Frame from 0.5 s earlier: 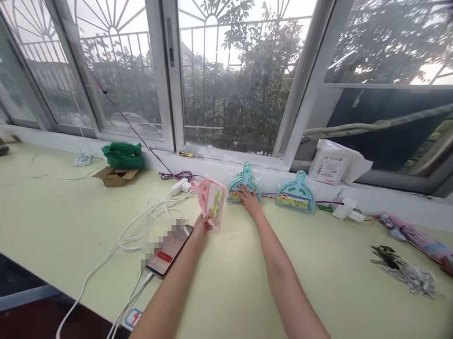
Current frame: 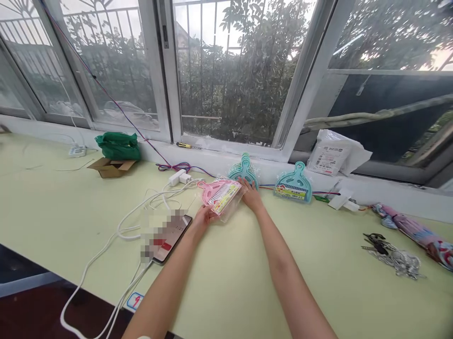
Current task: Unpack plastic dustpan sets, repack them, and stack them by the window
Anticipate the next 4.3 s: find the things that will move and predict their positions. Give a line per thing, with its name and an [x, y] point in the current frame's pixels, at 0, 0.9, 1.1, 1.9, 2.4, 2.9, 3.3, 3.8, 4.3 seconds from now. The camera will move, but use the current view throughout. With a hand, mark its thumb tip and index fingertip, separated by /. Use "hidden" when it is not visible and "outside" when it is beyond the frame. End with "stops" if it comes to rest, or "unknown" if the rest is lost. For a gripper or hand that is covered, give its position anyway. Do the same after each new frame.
pink plastic dustpan: [220, 196] [252, 214] [256, 217] [257, 225] [279, 230] [272, 242] [288, 236] [264, 234] [286, 267]
pink brush with white bristles: [222, 197] [253, 216] [257, 218] [259, 227] [280, 231] [275, 243] [289, 238] [264, 236] [277, 262]
colorful paper label: [226, 200] [256, 220] [261, 224] [268, 238] [288, 247] [291, 251] [296, 246] [333, 242] [362, 276]
clear plastic bag: [224, 201] [256, 222] [261, 224] [264, 237] [283, 240] [239, 228] [196, 207] stops
left hand: [214, 206]/[213, 202] [240, 223]/[245, 218] [244, 227]/[247, 220] [255, 238]/[248, 229] [267, 241]/[271, 244] [221, 221]/[227, 220] [247, 226]/[244, 221] [249, 233]/[250, 224] [270, 248]/[273, 238]

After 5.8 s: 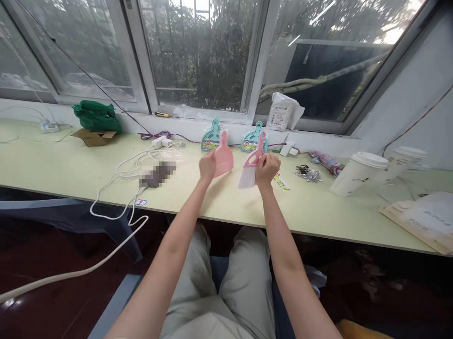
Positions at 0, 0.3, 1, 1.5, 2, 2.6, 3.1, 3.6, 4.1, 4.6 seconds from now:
pink plastic dustpan: [222, 160] [219, 172] [220, 179] [237, 183] [241, 180] [244, 180] [245, 171] [225, 159] [218, 159] [218, 160]
pink brush with white bristles: [251, 168] [252, 186] [253, 187] [239, 183] [241, 181] [244, 180] [244, 173] [226, 161] [219, 159] [220, 161]
colorful paper label: [280, 182] [280, 182] [280, 182] [280, 182] [280, 182] [280, 182] [280, 182] [268, 174] [251, 174] [246, 175]
left hand: [217, 159]/[220, 151] [209, 167]/[210, 164] [209, 170]/[205, 174] [227, 176]/[226, 182] [228, 176]/[231, 177] [235, 176]/[237, 180] [235, 162]/[234, 162] [221, 163]/[221, 160] [215, 161]/[214, 154] [214, 161]/[213, 157]
right hand: [264, 156]/[258, 161] [253, 171]/[255, 177] [248, 181]/[251, 177] [234, 176]/[235, 177] [232, 173]/[233, 174] [240, 175]/[239, 176] [241, 165]/[241, 165] [261, 176]/[255, 170] [251, 175]/[247, 174] [248, 176]/[244, 173]

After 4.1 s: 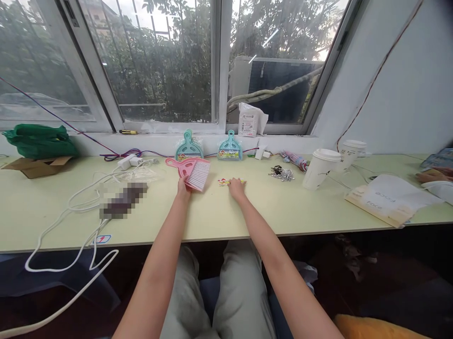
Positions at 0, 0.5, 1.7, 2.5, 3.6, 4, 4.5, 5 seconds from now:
pink plastic dustpan: [193, 173] [194, 174] [208, 173] [216, 172] [207, 184] [206, 175] [210, 168] [211, 167]
pink brush with white bristles: [195, 173] [195, 174] [209, 174] [216, 172] [207, 184] [206, 175] [210, 168] [211, 167]
colorful paper label: [229, 183] [225, 185] hidden [221, 175] [214, 183] [211, 178] [215, 173] [218, 170]
clear plastic bag: [144, 172] [144, 172] [144, 172] [160, 184] [176, 179] [189, 168] [189, 160] [201, 161]
left hand: [190, 176]/[188, 169] [189, 176]/[188, 171] [208, 183]/[207, 172] [186, 186]/[189, 182] [178, 181]/[181, 183] [192, 173]/[195, 173] [188, 163]/[178, 162] [203, 170]/[205, 167]

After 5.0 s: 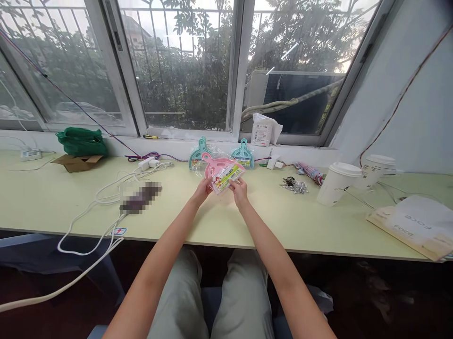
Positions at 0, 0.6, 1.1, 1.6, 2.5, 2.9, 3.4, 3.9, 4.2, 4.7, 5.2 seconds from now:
pink plastic dustpan: [222, 172] [227, 171] [226, 169] [229, 169] [230, 169] [228, 167] [213, 173] [218, 179] [221, 180] [230, 176] [236, 165]
pink brush with white bristles: [222, 172] [227, 171] [227, 170] [230, 170] [231, 171] [229, 168] [213, 173] [218, 179] [221, 180] [230, 176] [236, 166]
colorful paper label: [228, 176] [231, 176] [231, 176] [234, 176] [234, 177] [232, 175] [216, 179] [220, 185] [222, 186] [230, 185] [236, 173]
clear plastic bag: [213, 166] [220, 171] [220, 172] [227, 172] [231, 174] [229, 169] [215, 177] [218, 183] [221, 183] [229, 180] [235, 164]
left hand: [214, 175]/[217, 172] [215, 169]/[209, 164] [220, 176]/[223, 171] [230, 181]/[233, 176] unknown
right hand: [229, 180]/[232, 176] [231, 180]/[235, 175] [229, 179]/[232, 175] [231, 180]/[235, 175] [237, 177]/[240, 172] [234, 177]/[238, 173] [240, 182]/[236, 173] [234, 181]/[233, 182] [236, 180]/[235, 181] [239, 182]/[243, 180] [246, 172]/[250, 172]

